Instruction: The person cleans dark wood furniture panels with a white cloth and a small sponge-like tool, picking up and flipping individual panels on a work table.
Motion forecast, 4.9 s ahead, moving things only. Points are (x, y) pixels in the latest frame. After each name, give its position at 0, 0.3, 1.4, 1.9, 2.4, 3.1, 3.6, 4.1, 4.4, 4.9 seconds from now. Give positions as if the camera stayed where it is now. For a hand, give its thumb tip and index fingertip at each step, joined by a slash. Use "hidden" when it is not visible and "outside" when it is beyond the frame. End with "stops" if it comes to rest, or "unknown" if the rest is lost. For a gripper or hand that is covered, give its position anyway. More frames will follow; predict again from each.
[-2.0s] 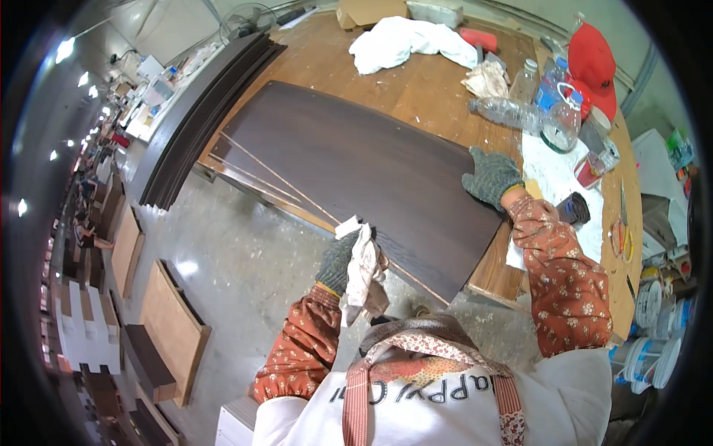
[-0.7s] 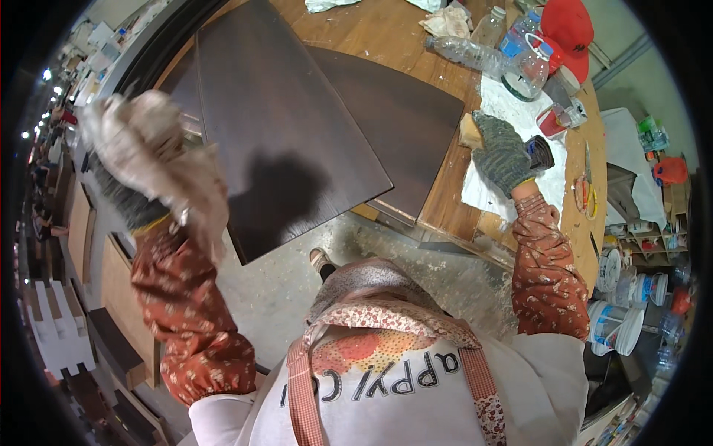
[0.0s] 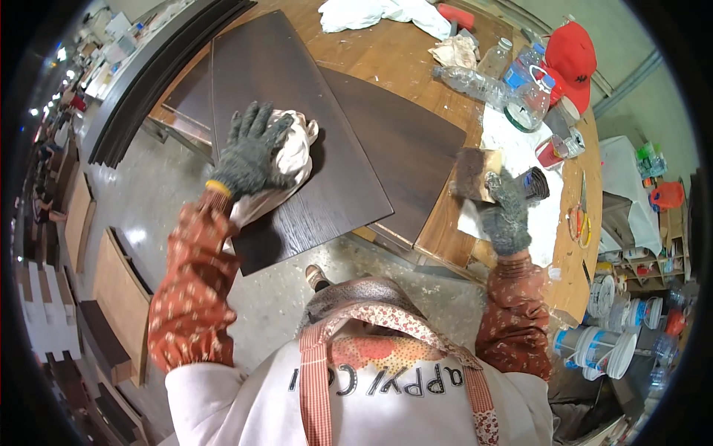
dark wood panel: (287, 132) (285, 138) (250, 163) (250, 152) (271, 145) (228, 143) (219, 140) (215, 133) (199, 137) (214, 140)
stained white cloth: (284, 158) (241, 145) (217, 303) (240, 273) (267, 263) (194, 273) (191, 264) (255, 272) (221, 272) (145, 280)
yellow sanding sponge: (477, 175) (435, 185) (279, 287) (312, 265) (276, 271) (311, 253) (272, 252) (296, 228) (313, 230) (273, 135)
left hand: (286, 175)/(282, 118) (246, 124)/(253, 133) (191, 275)/(205, 269) (222, 245)/(239, 252) (251, 254)/(256, 244) (165, 234)/(170, 234) (161, 227)/(170, 230) (232, 249)/(235, 243) (190, 252)/(194, 253) (133, 259)/(132, 253)
right hand: (493, 177)/(479, 158) (459, 183)/(428, 176) (287, 299)/(276, 278) (312, 282)/(311, 257) (294, 279)/(279, 254) (309, 271)/(308, 239) (283, 267)/(278, 240) (288, 243)/(309, 213) (305, 242)/(327, 212) (267, 147)/(282, 115)

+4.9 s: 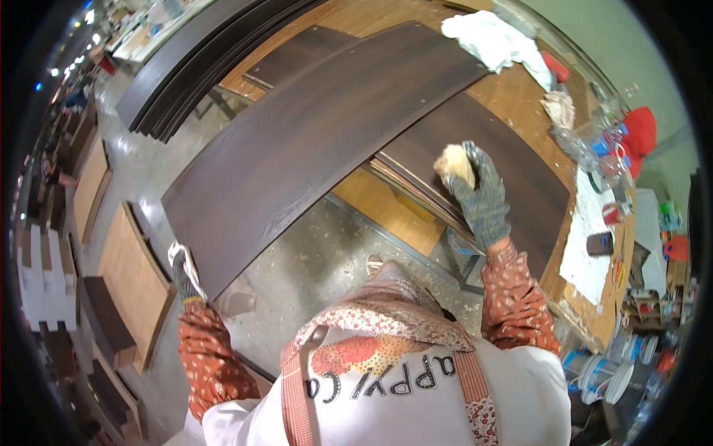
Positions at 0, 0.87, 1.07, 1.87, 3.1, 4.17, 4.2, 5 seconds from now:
dark wood panel: (317, 132) (308, 134) (289, 142) (272, 139) (280, 137) (294, 125) (297, 123) (335, 101)
stained white cloth: (192, 273) (212, 230) (211, 235) (223, 234) (236, 232) (225, 254) (226, 254) (259, 200)
yellow sanding sponge: (453, 165) (264, 235) (321, 182) (243, 239) (248, 227) (294, 180) (299, 176) (393, 118)
left hand: (183, 249)/(180, 240) (208, 213)/(208, 197) (207, 209)/(210, 202) (212, 220)/(222, 208) (236, 232)/(237, 217) (226, 232)/(208, 208) (225, 232)/(207, 209) (267, 200)/(268, 168)
right hand: (450, 178)/(468, 149) (279, 233)/(270, 216) (319, 201)/(321, 180) (255, 243)/(236, 235) (252, 240)/(244, 225) (326, 166)/(328, 156) (320, 169)/(323, 160) (391, 131)/(395, 115)

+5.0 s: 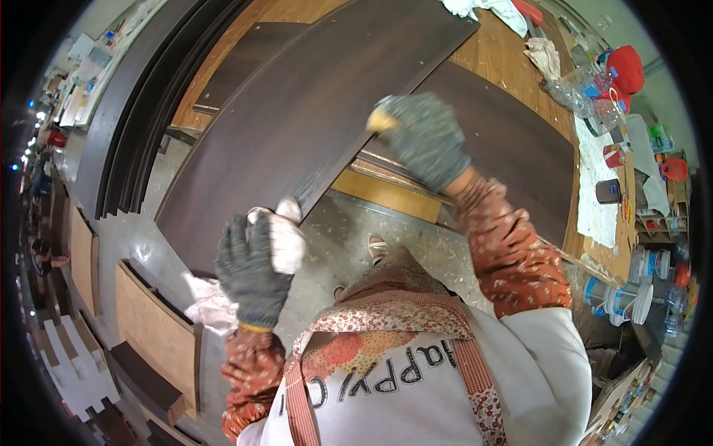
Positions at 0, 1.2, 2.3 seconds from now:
dark wood panel: (306, 117) (329, 123) (355, 141)
stained white cloth: (262, 256) (229, 306) (227, 208)
yellow sanding sponge: (382, 117) (299, 83) (452, 62)
left hand: (270, 251)/(257, 218) (236, 297)/(232, 279) (262, 220)/(274, 198)
right hand: (384, 133)/(384, 112) (297, 101)/(310, 65) (445, 54)/(448, 54)

